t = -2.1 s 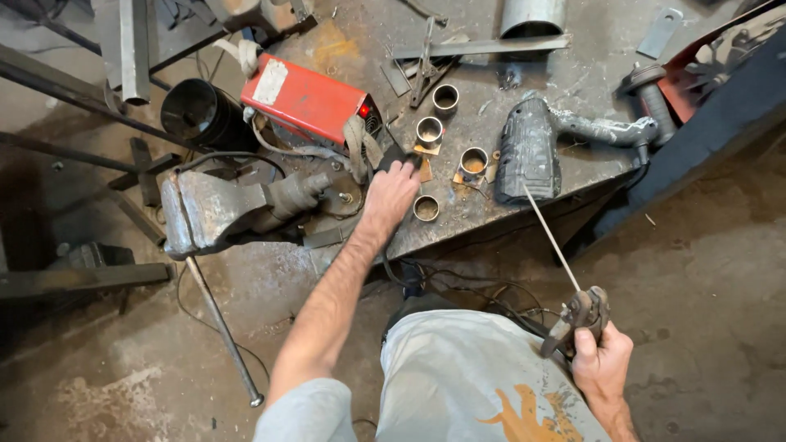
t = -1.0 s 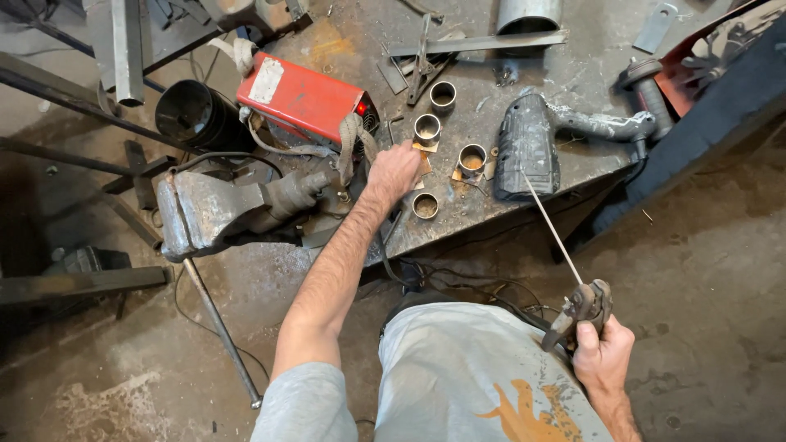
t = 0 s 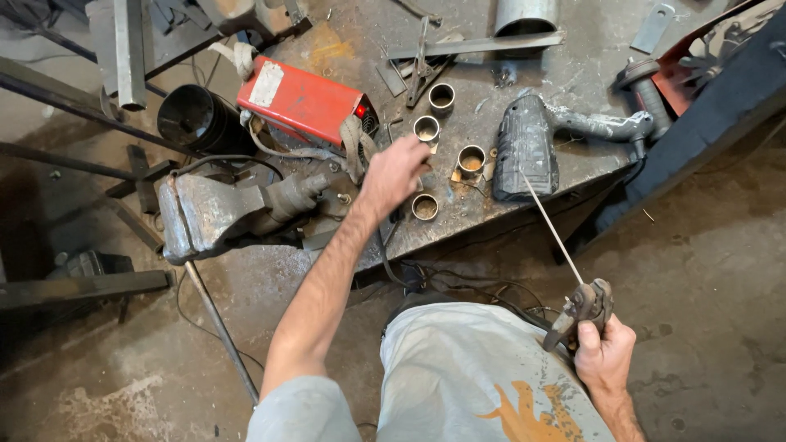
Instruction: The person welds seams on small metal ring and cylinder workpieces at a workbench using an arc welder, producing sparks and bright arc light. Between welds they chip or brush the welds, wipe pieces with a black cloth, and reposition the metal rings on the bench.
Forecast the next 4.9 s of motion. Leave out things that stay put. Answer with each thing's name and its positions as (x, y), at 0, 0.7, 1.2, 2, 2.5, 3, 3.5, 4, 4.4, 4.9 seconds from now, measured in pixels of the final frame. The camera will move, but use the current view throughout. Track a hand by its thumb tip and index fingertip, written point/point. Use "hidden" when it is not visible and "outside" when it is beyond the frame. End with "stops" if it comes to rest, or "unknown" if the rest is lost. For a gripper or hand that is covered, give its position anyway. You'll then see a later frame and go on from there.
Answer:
electrode holder with welding rod: (585, 309) (582, 300) (580, 296) (586, 292) (593, 275) (408, 229) (143, 188) (147, 185) (150, 184) (138, 196)
rusty orange metal plate: (422, 168) (462, 206) (469, 209) (440, 203) stops
short steel pipe ring: (425, 206) (425, 206) (425, 206) (414, 201) (409, 197) stops
left hand: (427, 174)/(425, 161) (464, 236)/(455, 225) (448, 237)/(453, 207) (418, 212)/(408, 200) (497, 279)/(496, 251) (406, 291)/(405, 269) (175, 206)/(162, 224) (190, 206)/(179, 219) (194, 208)/(180, 214) (203, 204)/(171, 204)
right hand: (584, 318)/(578, 314) (583, 311)/(576, 307) (579, 306)/(573, 301) (586, 302)/(580, 297) (600, 288)/(581, 276) (443, 282)/(435, 235) (461, 280)/(451, 247) (448, 273)/(440, 239) (452, 275)/(446, 244) (442, 278)/(441, 239)

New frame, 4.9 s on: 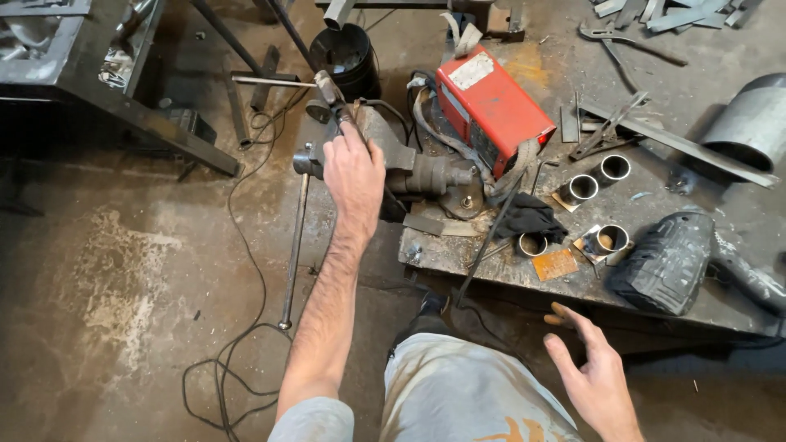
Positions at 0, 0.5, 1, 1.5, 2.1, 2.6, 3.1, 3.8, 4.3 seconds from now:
black cloth: (528, 217) (528, 217) (528, 217) (528, 217) (533, 221) (484, 291) (466, 285) (471, 292) (472, 290)
rusty orange metal plate: (555, 264) (555, 264) (555, 264) (555, 264) (555, 264) (555, 264) (558, 261) (564, 256) (536, 228)
short steel pipe ring: (532, 243) (532, 243) (532, 243) (532, 243) hidden hidden (474, 312) (467, 321) (471, 320)
shiny small metal plate: hidden hidden hidden hidden (543, 207) (537, 223) (550, 244) (545, 290) (551, 281)
left hand: (370, 139)/(344, 123) (382, 152)/(339, 128) (389, 153)/(338, 130) (403, 190)/(388, 173) (528, 256)/(550, 237) (486, 338)/(496, 299) (474, 332)/(474, 291) (474, 336)/(479, 295) (482, 333)/(484, 292)
right hand: (551, 339)/(565, 304) (547, 339)/(561, 303) (548, 347)/(565, 315) (542, 303)/(563, 290) (565, 304)/(584, 293) (530, 244)/(554, 213) (540, 249)/(563, 248) (556, 290)/(570, 275) (563, 285)/(561, 295)

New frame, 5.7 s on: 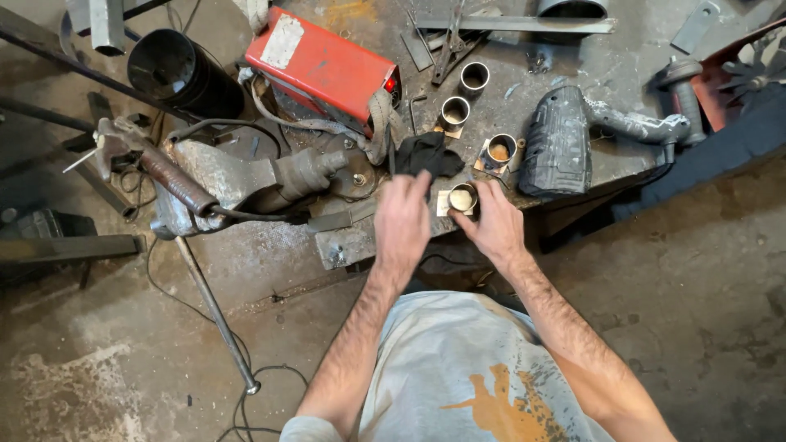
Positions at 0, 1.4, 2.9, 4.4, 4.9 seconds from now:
electrode holder with welding rod: (138, 150) (138, 150) (138, 150) (203, 177) (298, 259)
short steel pipe ring: (462, 198) (459, 199) (457, 202) (419, 210) (419, 210)
left hand: (420, 204)/(423, 172) (451, 226)/(460, 182) (449, 229)/(459, 179) (275, 230)/(252, 243) (317, 310)/(282, 295)
right hand: (452, 214)/(474, 182) (468, 216)/(471, 191) (468, 216)/(473, 193) (395, 293)/(384, 246) (307, 299)/(297, 266)

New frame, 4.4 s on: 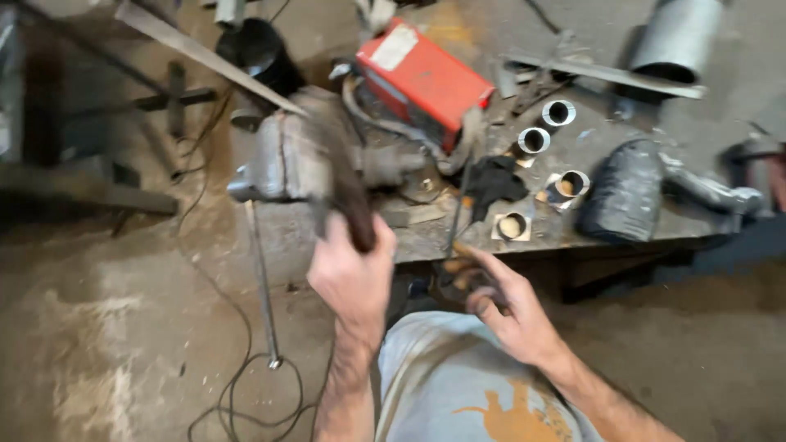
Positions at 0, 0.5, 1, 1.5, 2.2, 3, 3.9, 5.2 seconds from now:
electrode holder with welding rod: (334, 153) (382, 248) (703, 380) (639, 406) (589, 358) (582, 346) (584, 348) (600, 358)
left hand: (374, 217)/(349, 224) (382, 302)/(353, 280) (474, 294)/(466, 283) (512, 246)/(522, 218) (508, 247)/(517, 222) (508, 247)/(516, 222) (512, 251)/(520, 229) (513, 252)/(520, 228)
right hand: (468, 302)/(464, 256) (381, 289)/(374, 256) (690, 384)/(663, 370) (604, 431)/(625, 413) (556, 375)/(586, 372) (553, 367)/(585, 350) (557, 368)/(585, 355) (563, 381)/(612, 362)

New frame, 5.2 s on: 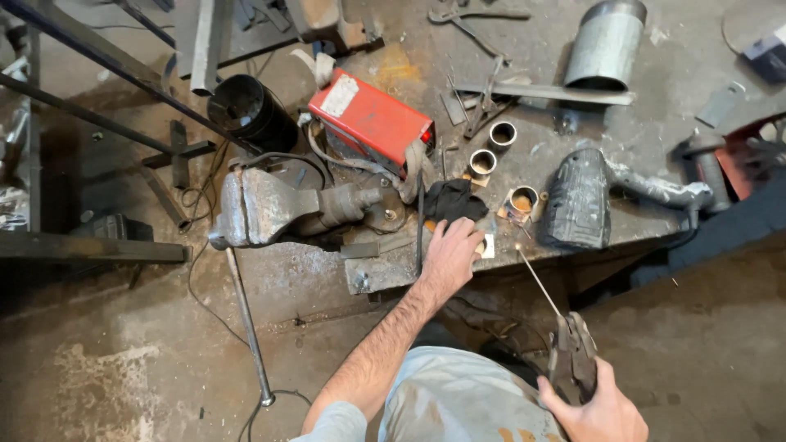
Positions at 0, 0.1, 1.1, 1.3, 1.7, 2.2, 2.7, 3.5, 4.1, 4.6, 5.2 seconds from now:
electrode holder with welding rod: (574, 354) (574, 351) (544, 179) (542, 185) (542, 185) (554, 179) (576, 176) (592, 178) (552, 192) (545, 190) (571, 184)
right hand: (541, 380)/(588, 356) (540, 377)/(588, 354) (535, 204)/(574, 172) (535, 204)/(568, 170) (537, 206)/(569, 182) (548, 201)/(581, 175) (566, 198)/(587, 191) (585, 202)/(609, 185) (550, 213)/(581, 188) (549, 208)/(574, 181) (564, 202)/(589, 185)

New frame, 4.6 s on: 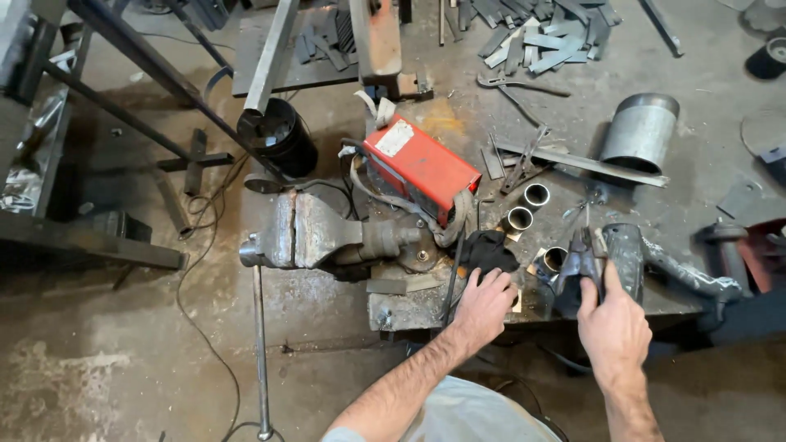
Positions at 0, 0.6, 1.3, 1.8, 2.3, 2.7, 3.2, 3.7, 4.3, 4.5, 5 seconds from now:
electrode holder with welding rod: (582, 262) (606, 260) (616, 263) (615, 260) (618, 259) (647, 359) outside (552, 424) (550, 418) (549, 415) (555, 412)
right hand: (585, 279)/(610, 258) (598, 276)/(621, 263) (600, 277)/(617, 271) (606, 277)/(605, 274) (608, 277)/(609, 272) (640, 375)/(634, 362) outside (537, 431)/(534, 433) (535, 423)/(532, 425) (535, 421)/(531, 424) (540, 421)/(542, 423)

